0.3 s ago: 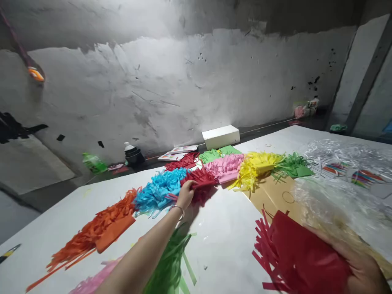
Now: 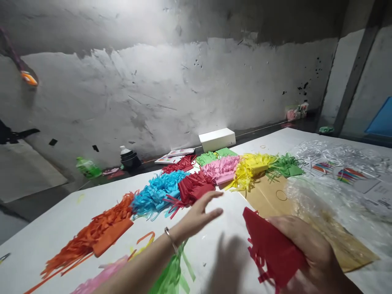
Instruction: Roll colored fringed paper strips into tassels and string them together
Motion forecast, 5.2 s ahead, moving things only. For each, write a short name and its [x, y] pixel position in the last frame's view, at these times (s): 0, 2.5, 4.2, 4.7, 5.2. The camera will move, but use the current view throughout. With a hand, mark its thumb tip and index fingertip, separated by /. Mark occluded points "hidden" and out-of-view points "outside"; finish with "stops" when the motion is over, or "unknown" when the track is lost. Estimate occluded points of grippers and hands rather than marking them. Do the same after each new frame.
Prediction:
red fringed paper sheet: [274, 249] outside [260, 291] outside outside
left hand: [221, 210]/[223, 196] outside outside outside outside
right hand: [275, 247]/[266, 225] outside [283, 269]/[284, 249] unknown

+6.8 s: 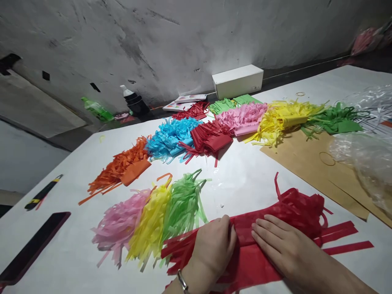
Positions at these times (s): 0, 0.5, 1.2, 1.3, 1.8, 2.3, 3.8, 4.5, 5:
red fringed paper sheet: [250, 245] [251, 250] [247, 248] [248, 248] [247, 250] [249, 248] [252, 246] [252, 250] [269, 257]
left hand: [227, 227]/[229, 235] [241, 248]/[246, 247] [227, 229]/[227, 243] [228, 229]/[227, 240] [238, 242]/[243, 245] [232, 241]/[236, 249] [235, 242]/[239, 248] [250, 243]/[245, 250] [249, 262]/[254, 228]
right hand: [271, 249]/[250, 238] [276, 252]/[254, 244] [257, 216]/[262, 229] [262, 219]/[257, 226] [258, 242]/[253, 247] [273, 239]/[262, 246] [276, 241]/[263, 247] [263, 240]/[258, 249] [357, 188]/[353, 183]

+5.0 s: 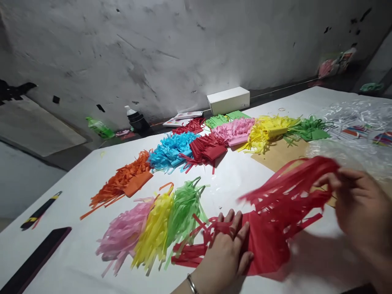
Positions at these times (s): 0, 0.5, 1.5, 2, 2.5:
red fringed paper sheet: [260, 241] [270, 245] [326, 180] stops
clear plastic bag: [352, 159] [352, 159] [352, 159] [352, 159] [349, 176]
left hand: [246, 255]/[249, 224] [265, 261]/[272, 269] outside/[387, 288] [375, 196]/[374, 196] [341, 194]/[335, 195]

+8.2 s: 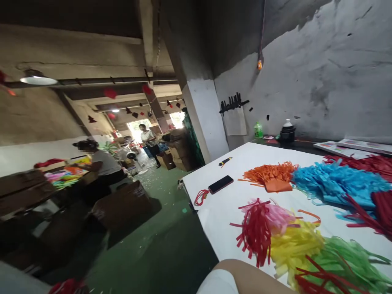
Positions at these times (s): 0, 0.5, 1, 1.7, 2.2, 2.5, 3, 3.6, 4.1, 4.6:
red fringed paper sheet: [328, 279] outside outside outside outside outside outside outside outside outside

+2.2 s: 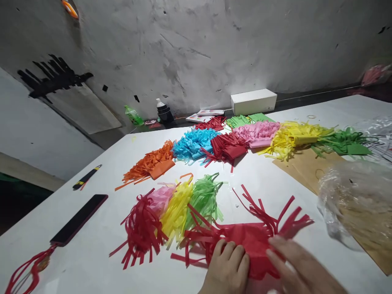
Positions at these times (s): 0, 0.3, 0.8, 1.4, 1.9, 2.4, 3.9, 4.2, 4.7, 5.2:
red fringed paper sheet: [252, 245] [249, 246] [250, 243] [253, 241] [244, 243] [252, 242] [248, 240] [247, 246] [248, 245] [243, 242]
left hand: [247, 260]/[248, 258] [236, 261]/[241, 259] [231, 235]/[231, 246] [232, 239]/[231, 248] [232, 233]/[231, 248] [232, 231]/[230, 247] [237, 239]/[237, 237] [238, 242]/[237, 250] [227, 239]/[231, 242] [236, 243]/[237, 248]
right hand: [288, 270]/[270, 251] [274, 263]/[261, 258] [262, 231]/[258, 224] [270, 222]/[265, 223] [258, 228]/[243, 217] [285, 246]/[271, 224] [257, 240]/[253, 252] [261, 241]/[258, 253] [268, 232]/[261, 238] [250, 240]/[252, 253]

